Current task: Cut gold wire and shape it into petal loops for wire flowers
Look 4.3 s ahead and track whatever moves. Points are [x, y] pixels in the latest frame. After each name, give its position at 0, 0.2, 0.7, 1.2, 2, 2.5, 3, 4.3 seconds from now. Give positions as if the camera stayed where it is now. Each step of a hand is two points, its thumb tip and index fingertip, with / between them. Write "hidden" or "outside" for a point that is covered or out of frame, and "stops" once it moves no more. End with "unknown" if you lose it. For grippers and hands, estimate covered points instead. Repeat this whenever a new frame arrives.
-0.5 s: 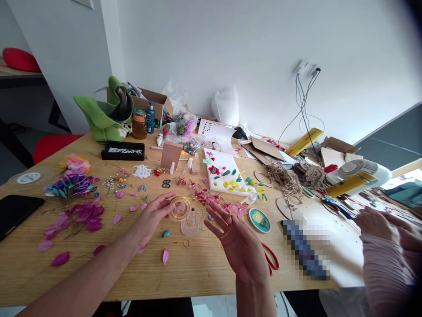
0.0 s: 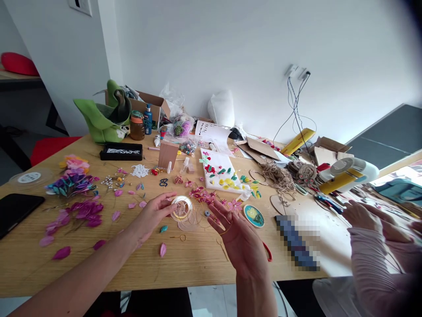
spool of gold wire: [181, 209] [185, 217] [197, 256] [200, 255] [199, 247] stops
left hand: [180, 204]/[179, 194] [184, 212]/[183, 202] [197, 253]/[197, 239] [196, 253]/[198, 240] [193, 245]/[194, 232] [190, 262]/[187, 277] [201, 270]/[198, 281] [194, 255]/[191, 257]
right hand: [235, 212]/[231, 217] [240, 216]/[236, 218] [251, 239]/[247, 246] [251, 243]/[248, 252] [230, 254]/[225, 266] [227, 260]/[221, 268] [220, 267]/[213, 272] [221, 264]/[215, 266]

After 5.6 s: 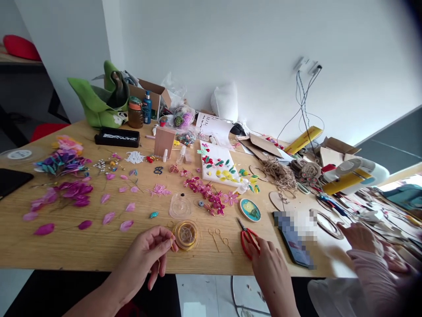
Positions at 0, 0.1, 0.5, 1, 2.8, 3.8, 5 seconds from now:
red-handled scissors: [249, 239] [248, 238] [252, 236] [230, 255] [191, 307] [192, 303] [198, 303]
left hand: [179, 237]/[173, 243] [178, 237]/[173, 244] [177, 237]/[174, 243] [179, 239]/[177, 243] [182, 244]/[177, 246] [183, 246]/[178, 252] [182, 248]/[178, 251]
right hand: [254, 243]/[252, 243] [252, 244]/[252, 245] [256, 240]/[253, 243] [214, 249]/[227, 260] [188, 286]/outside [189, 280]/outside [195, 275]/[178, 316]

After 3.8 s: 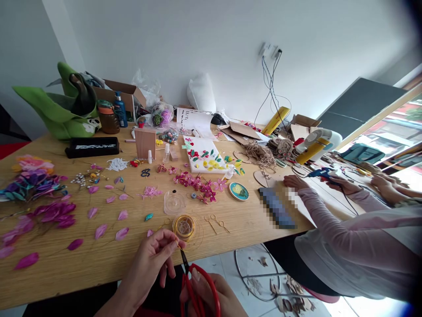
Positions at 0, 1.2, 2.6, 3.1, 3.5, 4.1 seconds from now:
right hand: [191, 265]/[180, 306] [196, 259]/[187, 299] [192, 260]/[185, 304] stops

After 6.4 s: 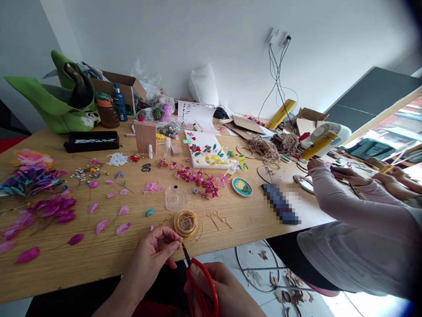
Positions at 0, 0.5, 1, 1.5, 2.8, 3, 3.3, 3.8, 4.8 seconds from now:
red-handled scissors: [196, 279] [197, 279] [197, 279] [197, 278] [196, 279] [196, 279] [196, 281] [202, 299] [254, 232]
left hand: [181, 240]/[178, 242] [182, 239]/[177, 241] [184, 239]/[179, 242] [182, 239]/[180, 244] [179, 240]/[179, 250] [180, 240]/[180, 250] [179, 241]/[179, 251] [180, 236]/[177, 250] [181, 241]/[181, 242]
right hand: [191, 260]/[185, 295] [189, 260]/[182, 296] [193, 258]/[184, 295] [193, 257]/[185, 294] [187, 261]/[186, 292] [187, 262]/[187, 292] [187, 264]/[188, 292] [188, 305]/[202, 316] [236, 228]/[242, 234]

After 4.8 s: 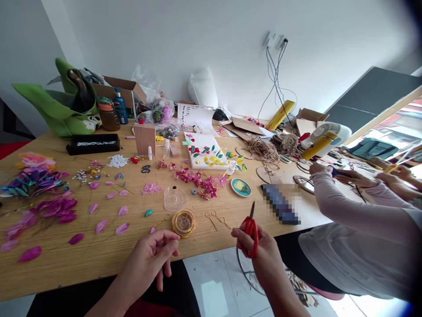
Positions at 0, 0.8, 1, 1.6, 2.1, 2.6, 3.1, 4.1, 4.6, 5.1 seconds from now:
red-handled scissors: [251, 232] [261, 226] [249, 224] [209, 218] [207, 217] [211, 215] [211, 215] [214, 215] [213, 217] [211, 219]
left hand: [178, 240]/[179, 242] [175, 233]/[184, 232] [176, 234]/[184, 232] [177, 235]/[184, 234] [177, 234]/[184, 231] [173, 224]/[173, 220] [177, 219]/[175, 217] stops
right hand: [233, 227]/[239, 233] [249, 219]/[254, 227] unknown

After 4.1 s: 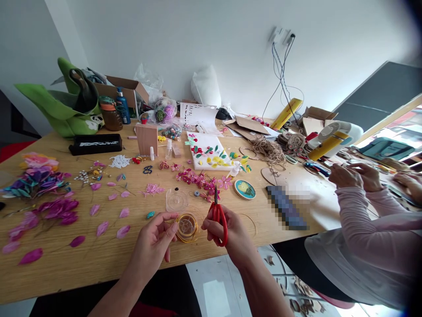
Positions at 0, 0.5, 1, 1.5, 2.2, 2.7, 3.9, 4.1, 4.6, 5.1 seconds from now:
red-handled scissors: [218, 220] [216, 222] [214, 224] [222, 224] [233, 251] [229, 245] [223, 243] [224, 245] stops
left hand: [178, 223]/[178, 217] [180, 225]/[177, 219] [180, 225]/[177, 220] [179, 223]/[176, 217] [181, 224]/[179, 219] [182, 225]/[182, 221] stops
right hand: [203, 222]/[209, 220] [200, 225]/[208, 223] [198, 224]/[208, 225] [208, 222]/[214, 226] [219, 253]/[243, 259] [218, 248]/[242, 252] [209, 247]/[242, 250] [209, 253]/[243, 253] [203, 255]/[239, 253] [202, 254]/[235, 259]

